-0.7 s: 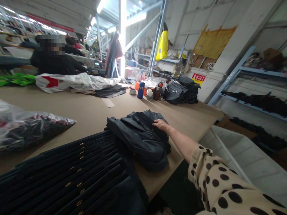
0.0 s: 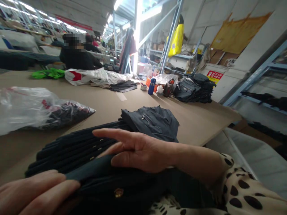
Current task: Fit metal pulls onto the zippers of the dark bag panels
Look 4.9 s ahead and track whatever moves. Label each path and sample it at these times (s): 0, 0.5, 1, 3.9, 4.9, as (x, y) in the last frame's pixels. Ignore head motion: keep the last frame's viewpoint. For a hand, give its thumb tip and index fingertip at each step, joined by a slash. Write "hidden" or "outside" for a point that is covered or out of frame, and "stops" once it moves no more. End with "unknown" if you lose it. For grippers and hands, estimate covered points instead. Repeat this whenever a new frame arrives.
dark bag panel with brass snap: (114, 185) outside (108, 205) (109, 197) (109, 197)
right hand: (111, 167)/(92, 140) outside/(133, 214) (128, 195)/(135, 192) (128, 194)/(134, 190) (105, 125)/(105, 125)

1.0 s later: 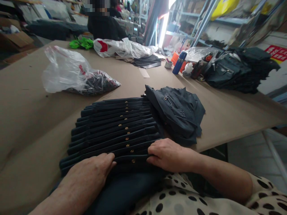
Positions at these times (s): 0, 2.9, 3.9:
dark bag panel with brass snap: (132, 164) (131, 158) (131, 158)
right hand: (150, 163)/(155, 162) (147, 160)/(151, 159) (127, 99)/(128, 99)

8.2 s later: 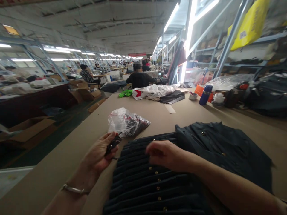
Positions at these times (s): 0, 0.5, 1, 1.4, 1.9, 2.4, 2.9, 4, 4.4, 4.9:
bunch of metal zipper pulls: (113, 145) (135, 143) (141, 134) (141, 136) (145, 136) (149, 135) hidden hidden hidden hidden
single metal zipper pull: hidden hidden (145, 127) (150, 131) (155, 135) hidden hidden (157, 134) stops
left hand: (115, 133)/(115, 135) (138, 136)/(138, 135) (145, 129)/(145, 128) (146, 132)/(144, 132) unknown
right hand: (151, 162)/(148, 156) (138, 132)/(141, 134) (145, 125)/(145, 126) (155, 138)/(152, 138) (160, 138)/(154, 136) (161, 136)/(156, 135) (161, 135)/(157, 135) (162, 135)/(155, 133) (161, 136)/(154, 134) (163, 136)/(159, 136)

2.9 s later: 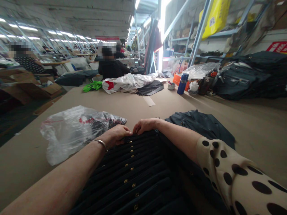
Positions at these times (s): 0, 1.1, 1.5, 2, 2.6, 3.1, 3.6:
left hand: (135, 135)/(132, 136) (131, 138)/(129, 139) (132, 136)/(129, 138) (133, 135)/(132, 137) (129, 137)/(128, 139) (133, 137)/(132, 138) (133, 136)/(132, 138)

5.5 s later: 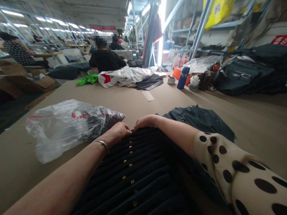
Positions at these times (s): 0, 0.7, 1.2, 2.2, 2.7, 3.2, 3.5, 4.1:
left hand: (132, 134)/(131, 135) (130, 133)/(129, 135) (129, 133)/(128, 135) (131, 133)/(131, 134) (131, 133)/(131, 135) (131, 133)/(130, 135) (129, 133)/(128, 136) (125, 132)/(122, 133)
right hand: (135, 131)/(136, 134) (133, 131)/(135, 133) (133, 131)/(135, 133) (139, 132)/(136, 132) (139, 133)/(137, 135) (138, 132)/(136, 134) (138, 132)/(136, 134) (117, 142)/(124, 139)

